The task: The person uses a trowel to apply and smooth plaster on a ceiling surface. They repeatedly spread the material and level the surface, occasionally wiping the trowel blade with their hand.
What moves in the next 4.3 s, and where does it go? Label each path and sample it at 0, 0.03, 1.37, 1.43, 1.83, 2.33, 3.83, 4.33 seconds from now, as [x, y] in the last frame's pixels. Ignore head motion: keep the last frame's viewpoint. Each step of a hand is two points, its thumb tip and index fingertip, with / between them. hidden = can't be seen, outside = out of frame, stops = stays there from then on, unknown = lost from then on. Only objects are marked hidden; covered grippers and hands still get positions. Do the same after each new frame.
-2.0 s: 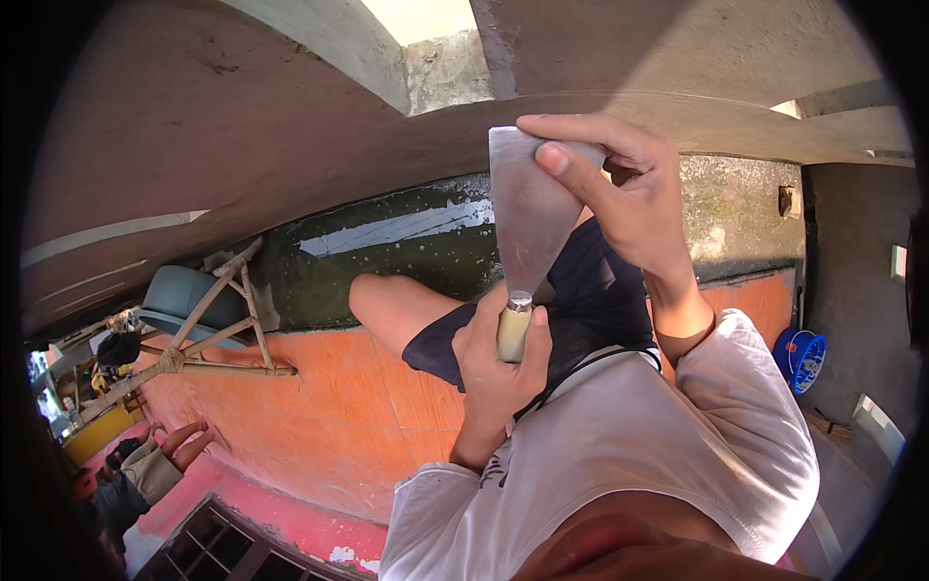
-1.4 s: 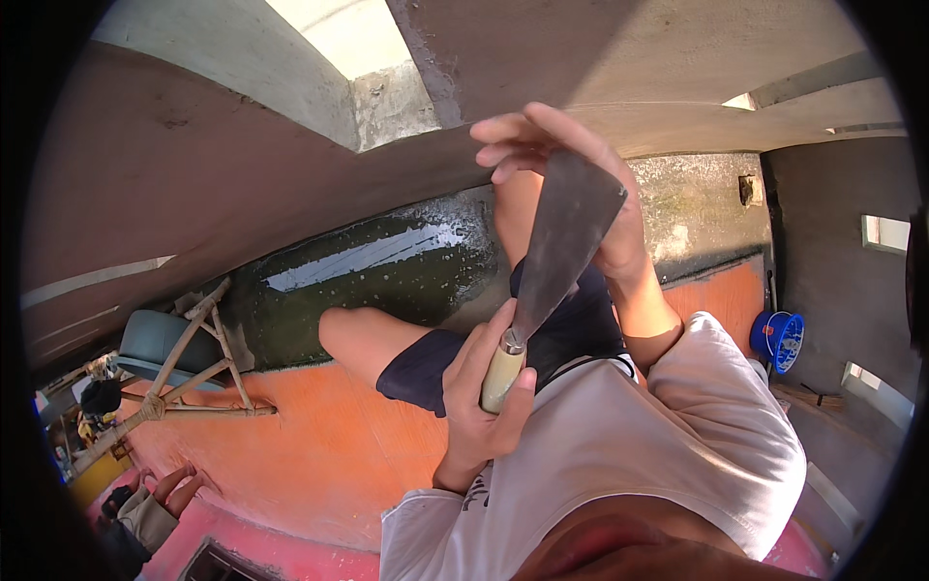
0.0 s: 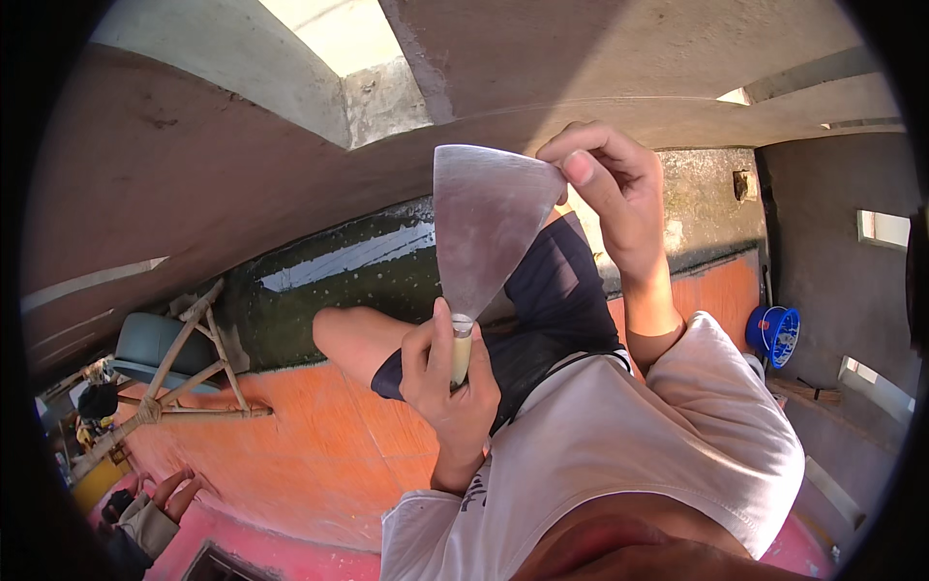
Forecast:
metal scraper trowel with pale handle: [473, 261] [473, 263] [415, 149] [413, 149] [403, 143] [401, 141] [565, 196] [524, 122]
left hand: [468, 330]/[440, 295] [467, 329]/[439, 295] [452, 215]/[437, 187] [451, 213]/[435, 185] [440, 214]/[433, 194] [438, 200]/[433, 180] [403, 305]/[392, 284] [253, 192]/[243, 176]
right hand: [598, 129]/[565, 145] [586, 138]/[558, 154] [428, 99]/[418, 109] [426, 96]/[414, 108] [418, 92]/[401, 102] [413, 69]/[395, 81] [581, 215]/[561, 218] [628, 200]/[499, 80]

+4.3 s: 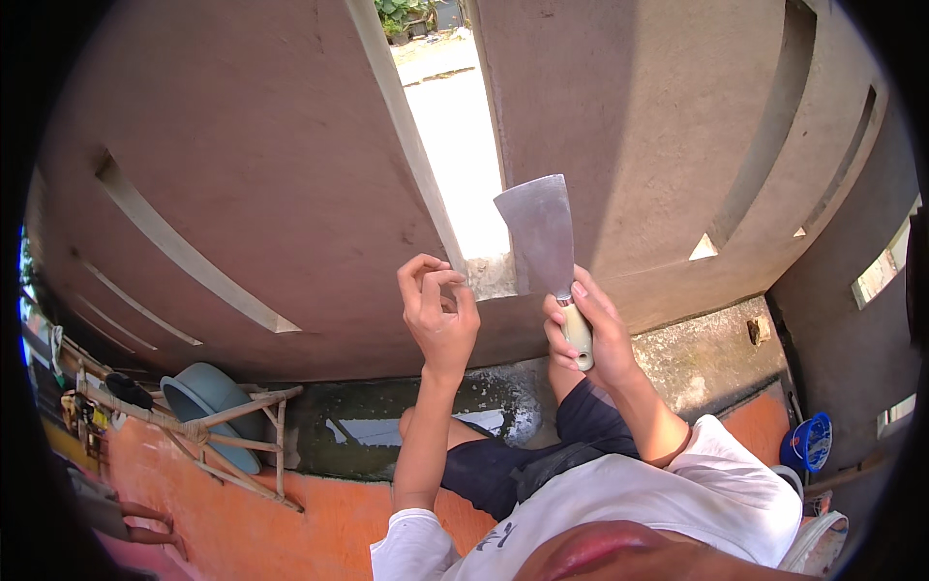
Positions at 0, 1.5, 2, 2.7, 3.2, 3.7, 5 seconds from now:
metal scraper trowel with pale handle: [555, 270] [486, 10] [472, 21] [822, 286] hidden hidden hidden
left hand: [453, 289]/[461, 277] outside [462, 18]/outside outside unknown
right hand: [580, 285]/[549, 261] [508, 49]/[529, 27] [499, 46]/[495, 31] [871, 331]/[819, 276] unknown

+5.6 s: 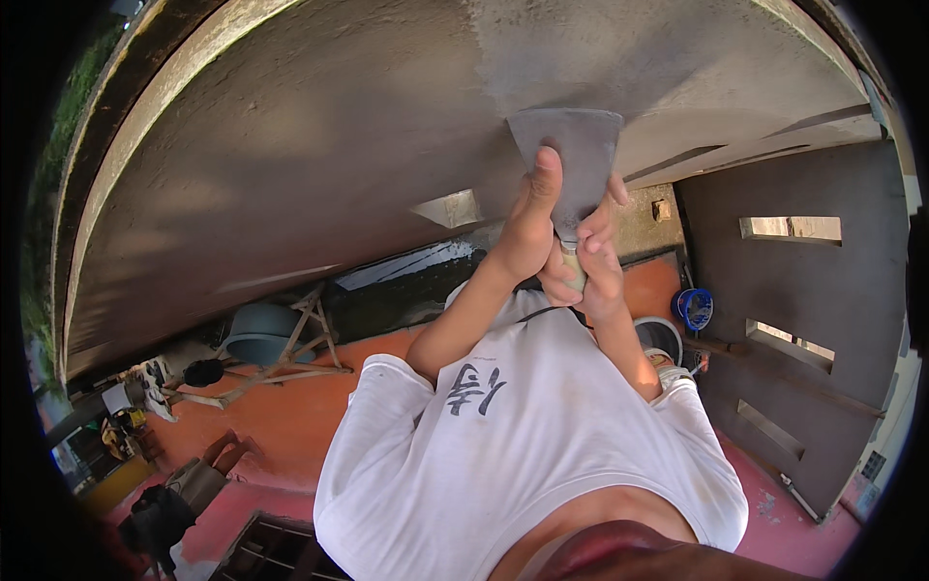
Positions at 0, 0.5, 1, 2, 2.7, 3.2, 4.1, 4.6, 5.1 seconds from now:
metal scraper trowel with pale handle: [570, 199] [571, 184] [566, 187] [588, 209] [589, 187] [591, 195] [609, 196] [605, 185] [603, 173]
left hand: [525, 145]/[609, 202] [526, 128]/[612, 198] [527, 131]/[605, 197] [558, 151]/[622, 212] [534, 135]/[612, 207] [539, 136]/[614, 202] [561, 137]/[630, 206] [557, 136]/[627, 204] [547, 127]/[625, 198]
right hand: [586, 238]/[563, 226] [591, 233]/[567, 230] [585, 231]/[570, 218] [611, 246]/[593, 231] [605, 234]/[587, 224] [606, 235]/[585, 242] [625, 234]/[603, 232] [626, 226]/[602, 223] [624, 221]/[595, 216]

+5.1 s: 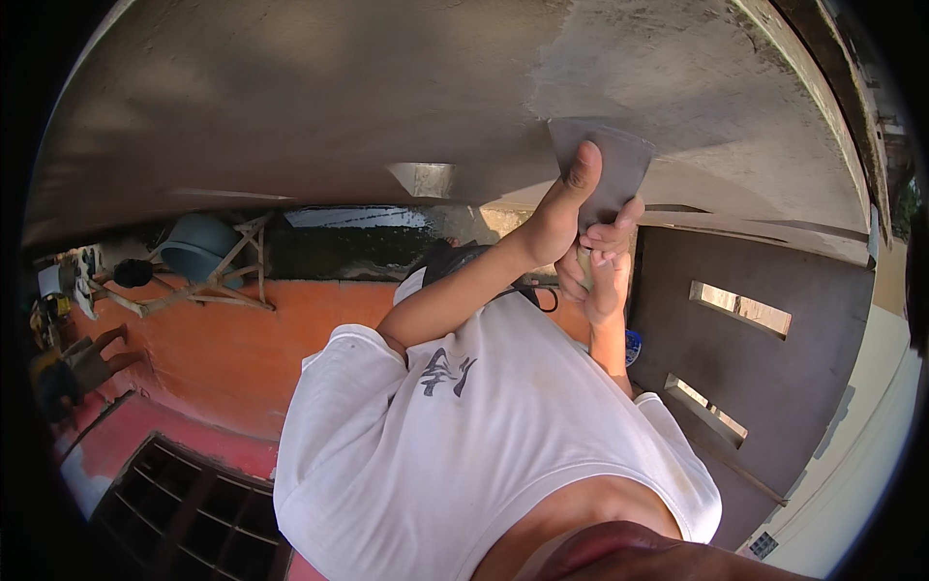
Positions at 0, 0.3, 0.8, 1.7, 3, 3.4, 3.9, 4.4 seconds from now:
metal scraper trowel with pale handle: [598, 199] [593, 194] [574, 188] [556, 193] [577, 231] [588, 217] [565, 199] [574, 214]
left hand: [568, 136]/[612, 230] [564, 135]/[617, 213] [570, 119]/[605, 214] [561, 123]/[593, 221] [568, 178]/[614, 240] [574, 165]/[620, 232] [539, 153]/[598, 222] [570, 164]/[605, 233]
right hand: [599, 250]/[571, 235] [593, 249]/[573, 235] [575, 241]/[553, 227] [563, 248]/[515, 238] [566, 270]/[581, 227] [567, 260]/[566, 248] [550, 253]/[552, 262] [553, 266]/[554, 245]

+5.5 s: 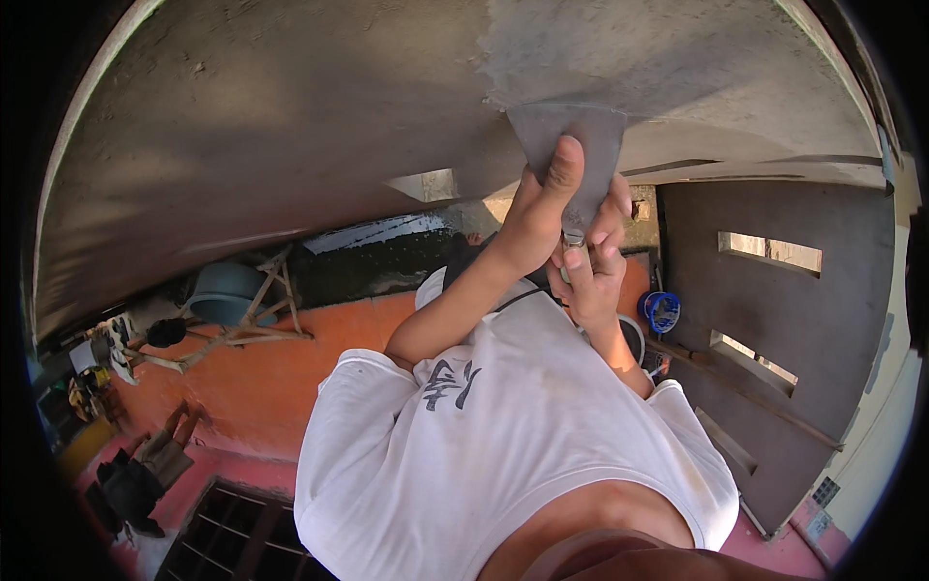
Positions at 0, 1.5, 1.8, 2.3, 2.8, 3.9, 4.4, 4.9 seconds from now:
metal scraper trowel with pale handle: [576, 186] [555, 189] [549, 190] [560, 180] [573, 183] [567, 173] [576, 182] [576, 176]
left hand: [555, 137]/[613, 209] [549, 130]/[592, 202] [549, 133]/[585, 200] [553, 119]/[596, 192] [566, 133]/[612, 190] [546, 121]/[605, 190] [556, 135]/[611, 201] [551, 120]/[618, 208]
right hand: [565, 249]/[575, 241] [548, 254]/[565, 220] [548, 251]/[544, 234] [553, 243]/[548, 230] [564, 241]/[569, 227] [561, 243]/[563, 237] [563, 251]/[575, 236] [567, 249]/[582, 231]

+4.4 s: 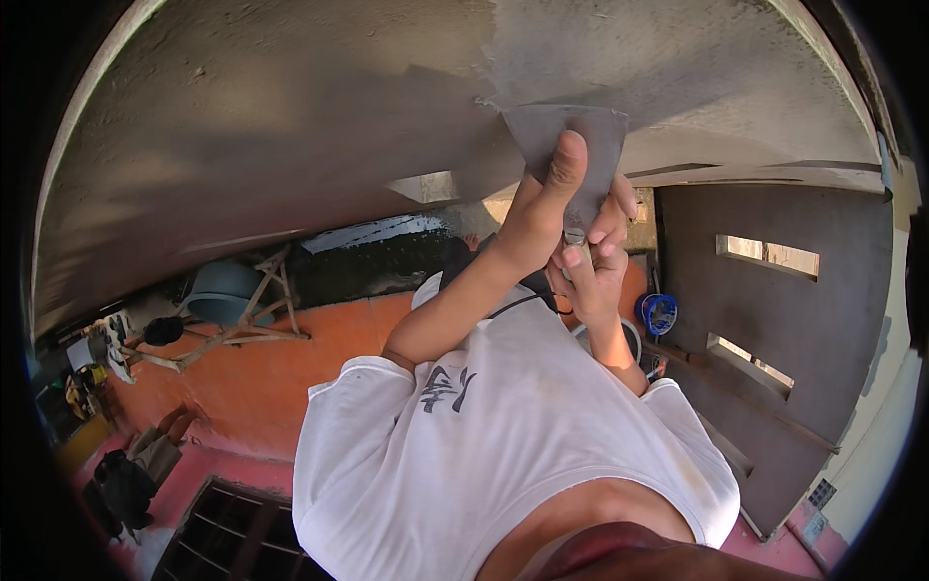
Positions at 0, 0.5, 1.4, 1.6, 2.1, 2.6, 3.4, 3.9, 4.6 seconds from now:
metal scraper trowel with pale handle: [575, 186] [575, 180] [562, 198] [558, 189] [556, 192] [543, 188] [536, 187] stops
left hand: [556, 140]/[609, 206] [551, 125]/[617, 213] [529, 139]/[605, 225] [530, 132]/[605, 217] [532, 134]/[598, 217] [496, 131]/[603, 211] [486, 162]/[578, 192] [507, 161]/[564, 195] [505, 157]/[562, 190]
right hand: [560, 254]/[573, 240] [565, 252]/[580, 235] [546, 261]/[544, 270] [543, 252]/[540, 262] [540, 257]/[537, 257] [537, 258]/[532, 265] [556, 249]/[536, 261] [543, 241]/[528, 265] [548, 236]/[530, 260]

